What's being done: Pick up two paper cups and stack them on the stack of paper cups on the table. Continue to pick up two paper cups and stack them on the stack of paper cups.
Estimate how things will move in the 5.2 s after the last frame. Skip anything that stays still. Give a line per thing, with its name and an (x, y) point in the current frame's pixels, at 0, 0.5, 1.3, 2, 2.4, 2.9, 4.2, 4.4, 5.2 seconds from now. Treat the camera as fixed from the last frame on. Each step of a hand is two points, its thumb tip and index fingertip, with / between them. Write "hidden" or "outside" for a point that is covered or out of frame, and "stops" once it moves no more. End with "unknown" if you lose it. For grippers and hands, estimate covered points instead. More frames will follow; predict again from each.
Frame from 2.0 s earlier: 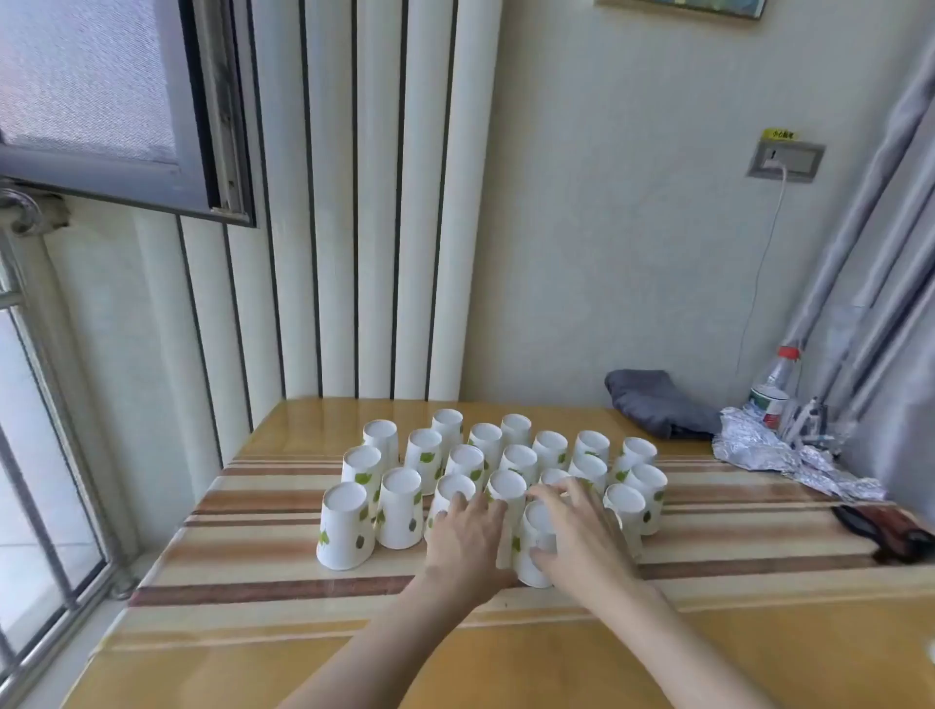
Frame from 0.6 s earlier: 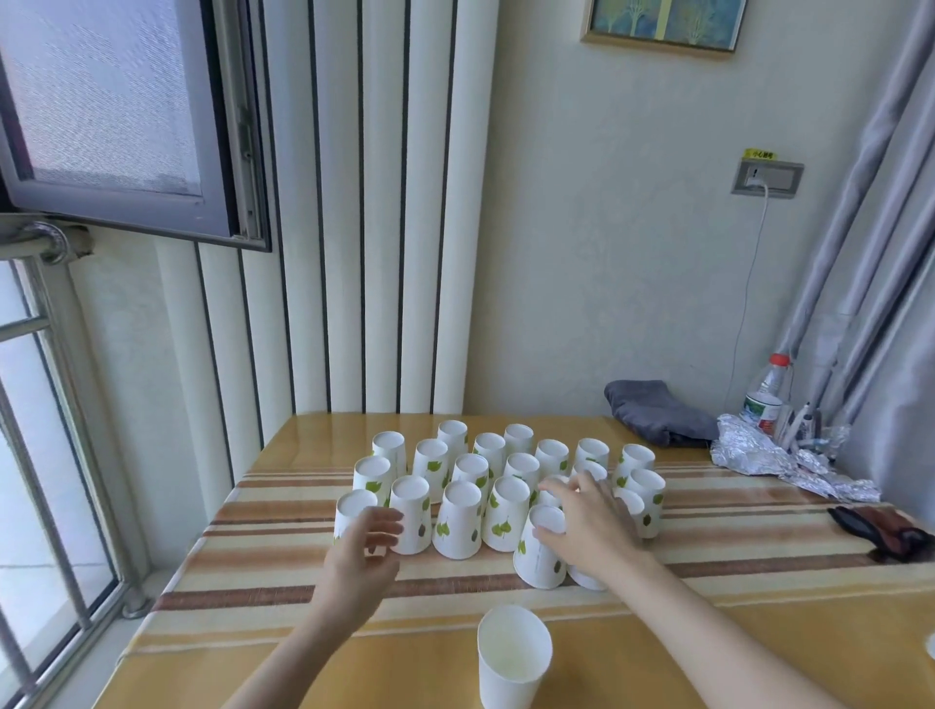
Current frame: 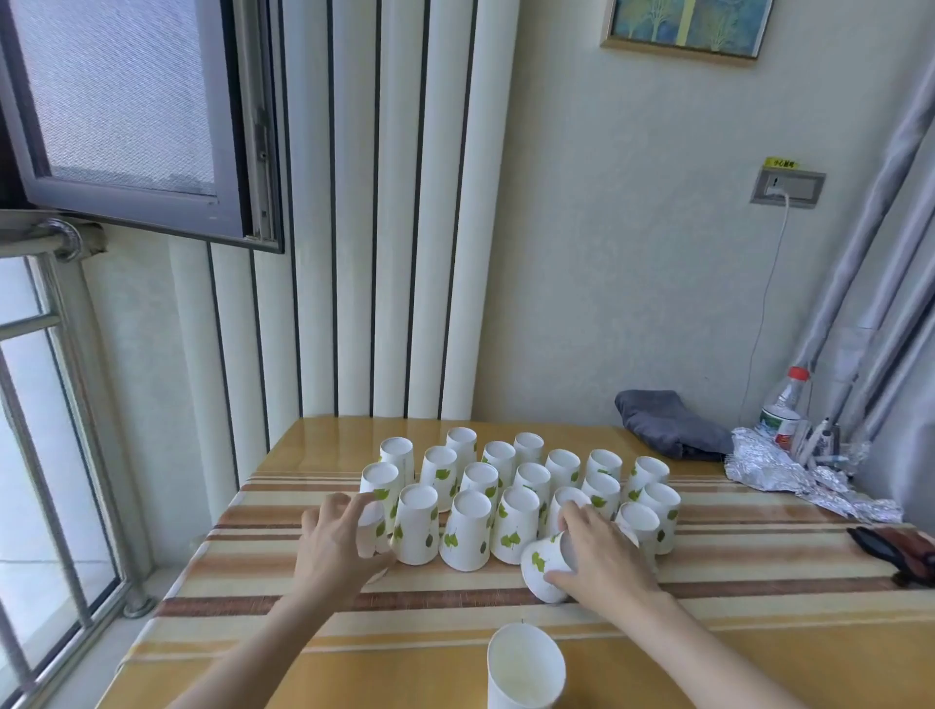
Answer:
leaf-print paper cup: (370, 535) (367, 546) (478, 571) (448, 587) (545, 585) (532, 656) (532, 656) (532, 656) hidden
leaf-print paper cup: (551, 567) (608, 568) (568, 612) (534, 686) (534, 683) hidden hidden hidden hidden
leaf-print paper cup: (416, 525) (416, 525) (416, 525) (416, 525) (416, 525) (416, 525) (492, 511) (501, 541) (531, 665)
leaf-print paper cup: (617, 585) (617, 585) (617, 585) (617, 585) (617, 585) (617, 585) (572, 497) (584, 559) (552, 590)
left hand: (396, 544)/(374, 491) (384, 527)/(348, 516) (453, 591)/(475, 583) (429, 604)/(447, 591) (540, 626)/(524, 568) (437, 592)/(457, 553) (521, 519)/(473, 481) (533, 560)/(491, 481) (490, 657)/(467, 558)
right hand: (544, 565)/(561, 524) (620, 566)/(613, 568) (532, 675)/(577, 583) outside/(541, 605) (536, 553)/(552, 499) (563, 606)/(563, 557) (584, 481)/(593, 490) (571, 562)/(607, 484) (526, 624)/(554, 526)

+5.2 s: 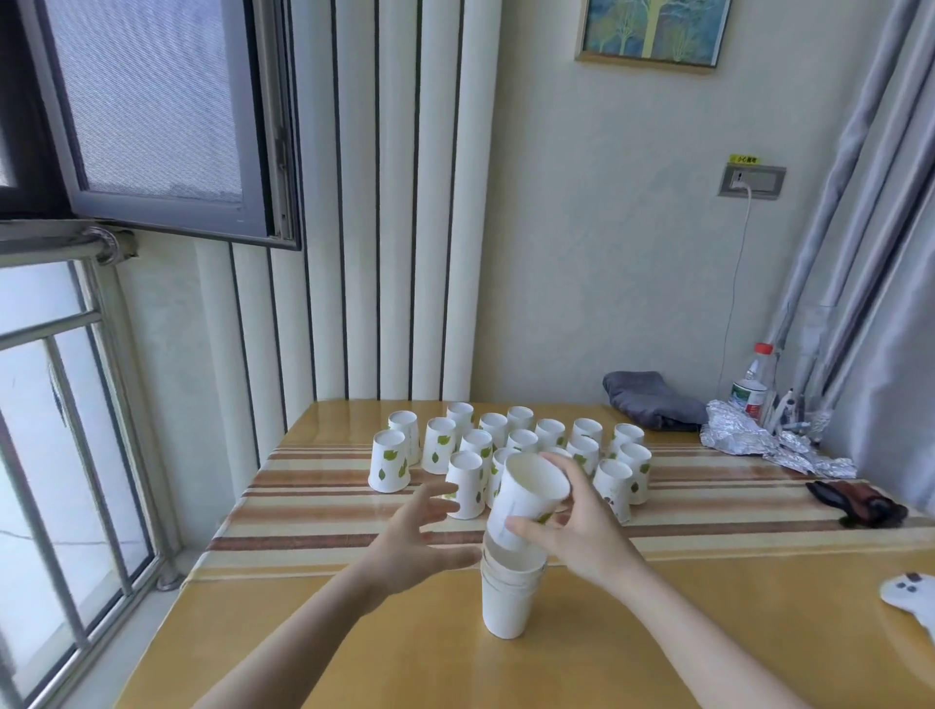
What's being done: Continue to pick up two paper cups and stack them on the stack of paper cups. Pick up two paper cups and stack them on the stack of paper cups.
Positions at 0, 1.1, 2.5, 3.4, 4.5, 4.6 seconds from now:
leaf-print paper cup: (527, 500) (524, 567) hidden hidden hidden hidden
leaf-print paper cup: (389, 460) (397, 460) (520, 511) hidden hidden hidden
leaf-print paper cup: hidden (548, 477) (597, 450) (521, 535) stops
leaf-print paper cup: (465, 484) (465, 484) (465, 484) (465, 484) (438, 438) (460, 435)
panda-print paper cup: (612, 491) (612, 491) (612, 491) (612, 491) (596, 445) (590, 446)
left hand: (480, 554)/(463, 487) (389, 462)/(403, 426) (536, 540)/(515, 466) (443, 494)/(465, 460) (455, 426)/(421, 416) (483, 425)/(456, 394)
right hand: (507, 524)/(531, 456) (547, 480)/(538, 446) (576, 451)/(616, 400) (551, 467)/(549, 454) (592, 422)/(608, 433) (584, 421)/(594, 412)

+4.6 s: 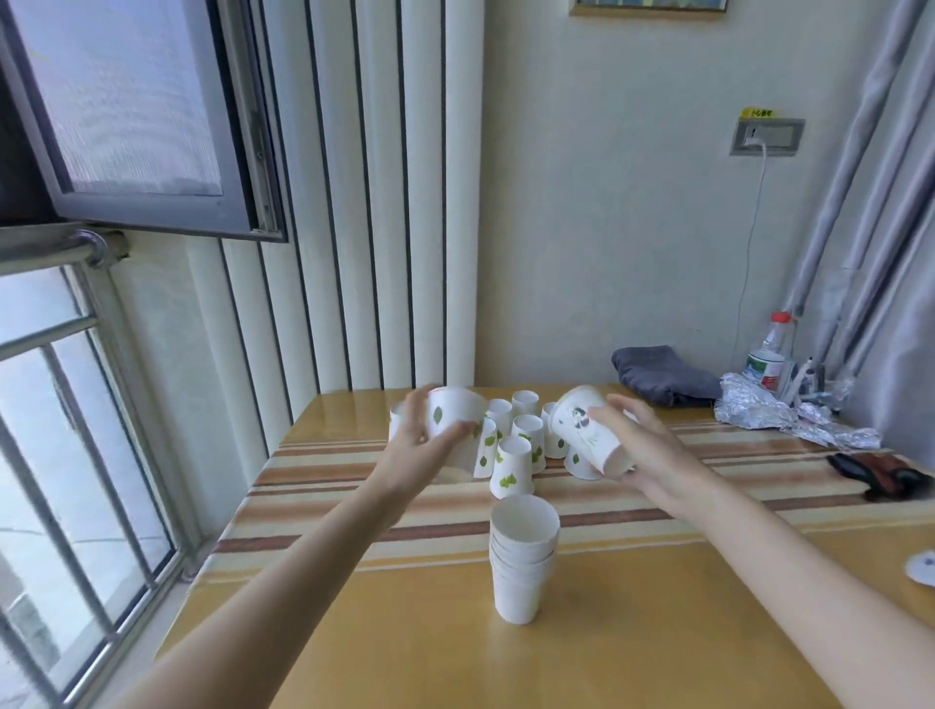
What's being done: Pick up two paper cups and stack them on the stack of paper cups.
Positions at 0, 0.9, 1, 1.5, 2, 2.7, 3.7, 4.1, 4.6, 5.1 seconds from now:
leaf-print paper cup: (454, 430) (520, 537) hidden hidden hidden hidden hidden hidden hidden hidden
panda-print paper cup: (593, 431) (529, 486) (527, 514) (524, 523) (524, 523) (524, 523) hidden hidden hidden hidden
leaf-print paper cup: (484, 449) (484, 449) (484, 449) (482, 445) (482, 450) (416, 449) hidden hidden hidden hidden
leaf-print paper cup: (511, 466) (511, 466) (511, 466) (510, 458) (535, 470) (577, 437) hidden hidden hidden hidden
leaf-print paper cup: (397, 425) (397, 425) (397, 425) (397, 425) (397, 425) (397, 425) (397, 425) (404, 422) (410, 433) (386, 400)
leaf-print paper cup: (581, 460) (581, 460) (581, 460) (581, 460) (581, 460) (581, 460) (581, 460) (583, 445) (587, 452) (601, 415)
left hand: (478, 418)/(449, 387) (485, 555)/(466, 460) (457, 552)/(455, 463) (469, 446)/(490, 404) (468, 449)/(488, 409) (416, 447)/(430, 466) (530, 505)/(496, 424) (412, 428)/(402, 396) (415, 442)/(417, 393) (400, 400)/(367, 405)
right hand: (584, 408)/(596, 396) (515, 511)/(549, 466) (513, 532)/(542, 482) (513, 465)/(503, 423) (530, 474)/(554, 445) (561, 436)/(594, 380) (590, 437)/(595, 422) (589, 441)/(589, 408) (568, 438)/(578, 413) (588, 401)/(607, 419)

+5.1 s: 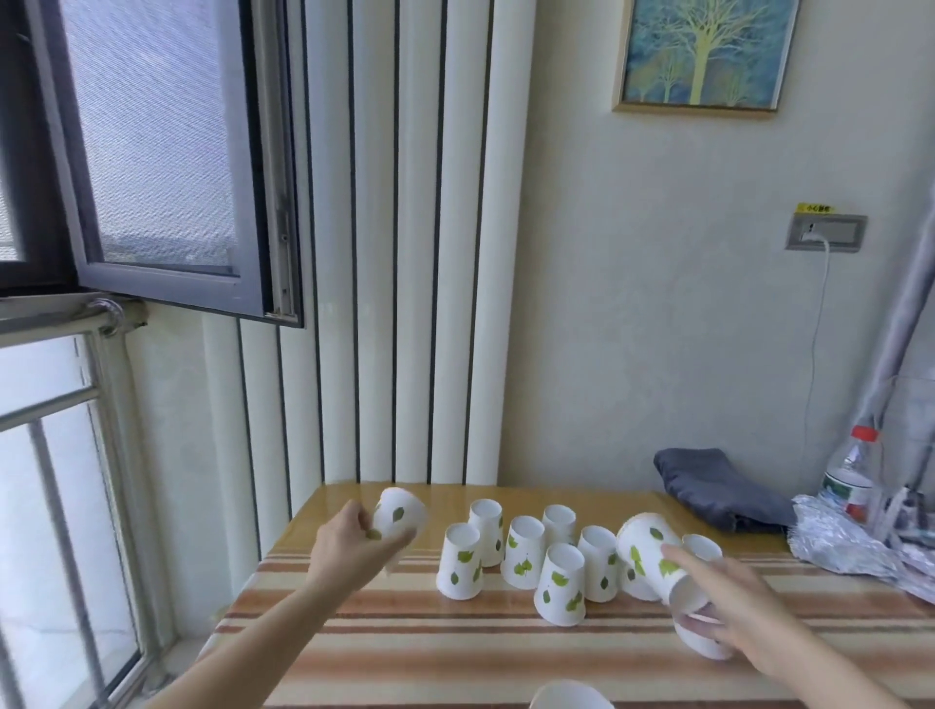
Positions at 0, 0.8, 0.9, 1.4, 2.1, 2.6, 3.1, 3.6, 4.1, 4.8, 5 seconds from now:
leaf-print paper cup: (394, 523) outside outside outside hidden hidden hidden hidden hidden hidden hidden
leaf-print paper cup: (662, 561) (707, 649) (705, 641) (597, 606) outside outside outside hidden hidden hidden hidden
leaf-print paper cup: (460, 561) (460, 561) (460, 561) (460, 561) (462, 558) (465, 564) (458, 523) (578, 652) outside hidden hidden
leaf-print paper cup: (561, 585) (561, 585) (561, 585) (561, 585) (561, 585) (557, 581) (608, 549) (758, 672) (638, 635) outside outside
leaf-print paper cup: (706, 629) (706, 629) (706, 629) (706, 629) (706, 629) (706, 629) (706, 629) hidden hidden (707, 610) (703, 608)
left hand: (412, 528)/(371, 531) outside/(568, 637) outside/(581, 619) (660, 629)/(587, 532) (472, 577)/(456, 519) (478, 565)/(465, 520) (480, 534)/(433, 528) outside/(577, 600) outside/(543, 598) (477, 556)/(486, 501) (474, 543)/(500, 489)
right hand: (651, 553)/(675, 577) outside/(729, 689) outside/(724, 684) outside/(616, 624) (653, 618)/(654, 581) (542, 575)/(557, 537) (596, 553)/(639, 553) (735, 684)/(810, 577) (617, 682)/(650, 565) (719, 634)/(688, 558) (703, 622)/(678, 551)

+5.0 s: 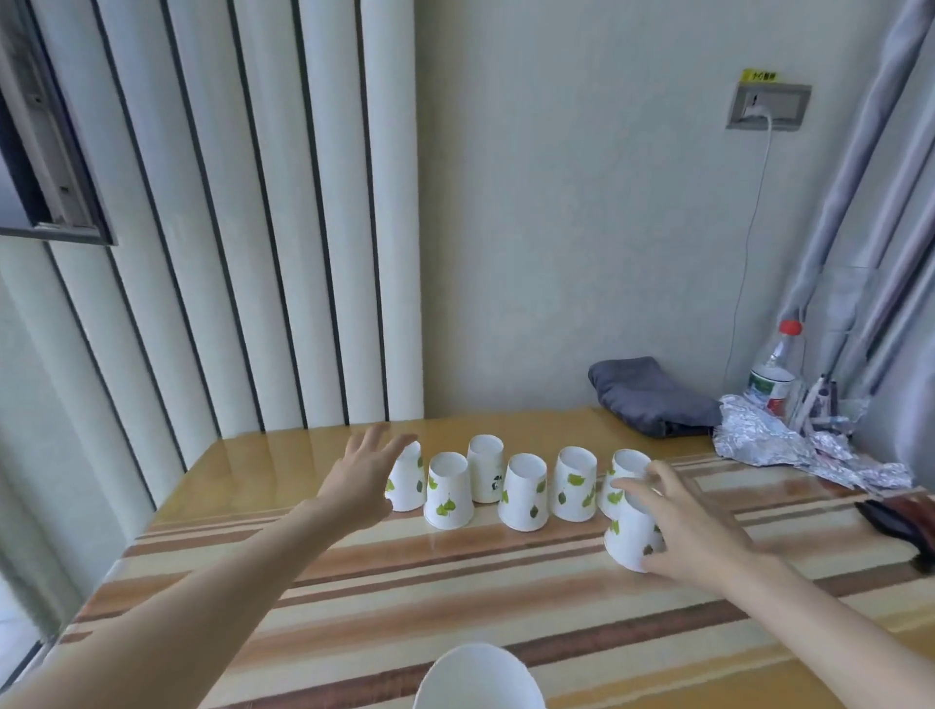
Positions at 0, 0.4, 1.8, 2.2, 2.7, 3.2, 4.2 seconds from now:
leaf-print paper cup: (405, 475) (406, 484) (333, 613) (513, 664) (488, 660) (484, 704) hidden
leaf-print paper cup: (636, 531) (639, 539) outside hidden hidden hidden hidden
leaf-print paper cup: (449, 490) (449, 490) (449, 490) (449, 490) (449, 490) (449, 490) (487, 471)
left hand: (385, 496)/(414, 431) (394, 498)/(410, 448) outside/(352, 537) outside/(476, 577) outside/(482, 609) (406, 588)/(416, 581) (495, 504)/(467, 464)
right hand: (635, 549)/(611, 476) (644, 550)/(633, 507) outside/(549, 561) (652, 703)/(654, 558) (544, 631)/(491, 584) (537, 559)/(512, 556) (494, 422)/(488, 443)

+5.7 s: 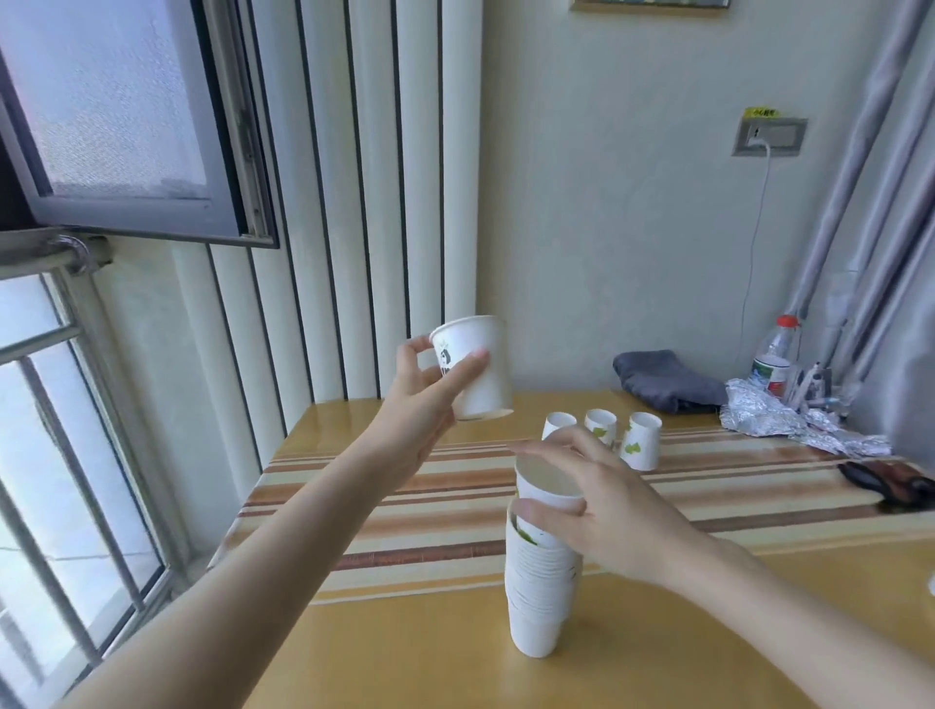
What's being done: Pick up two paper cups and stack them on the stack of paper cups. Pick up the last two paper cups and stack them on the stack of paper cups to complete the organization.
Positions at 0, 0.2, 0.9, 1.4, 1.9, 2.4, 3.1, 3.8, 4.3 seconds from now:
plain white paper cup: (535, 633) (535, 633) (512, 580) (506, 559) stops
panda-print paper cup: (472, 367) (507, 402) (527, 478) (509, 460) (509, 460) (509, 460) hidden hidden hidden
leaf-print paper cup: (558, 430) (558, 430) (558, 430) (558, 430) (559, 438) (501, 337) (510, 415) (513, 442) hidden
leaf-print paper cup: (599, 431) (599, 431) (599, 431) (599, 431) (594, 437) (580, 392) (607, 390) (563, 365) (519, 407)
left hand: (485, 356)/(453, 340) (530, 399)/(483, 362) (532, 459)/(518, 434) (504, 373)/(512, 385) (570, 444)/(568, 407) (501, 330)/(476, 329) (534, 459)/(500, 385) (532, 466)/(490, 387) (517, 480)/(500, 383)
right hand: (514, 501)/(503, 445) (525, 536)/(527, 441) (502, 550)/(520, 480) (534, 532)/(523, 451) (609, 437)/(582, 401) (568, 385)/(597, 378) (587, 395)/(621, 352) (540, 387)/(583, 329) (502, 437)/(526, 367)

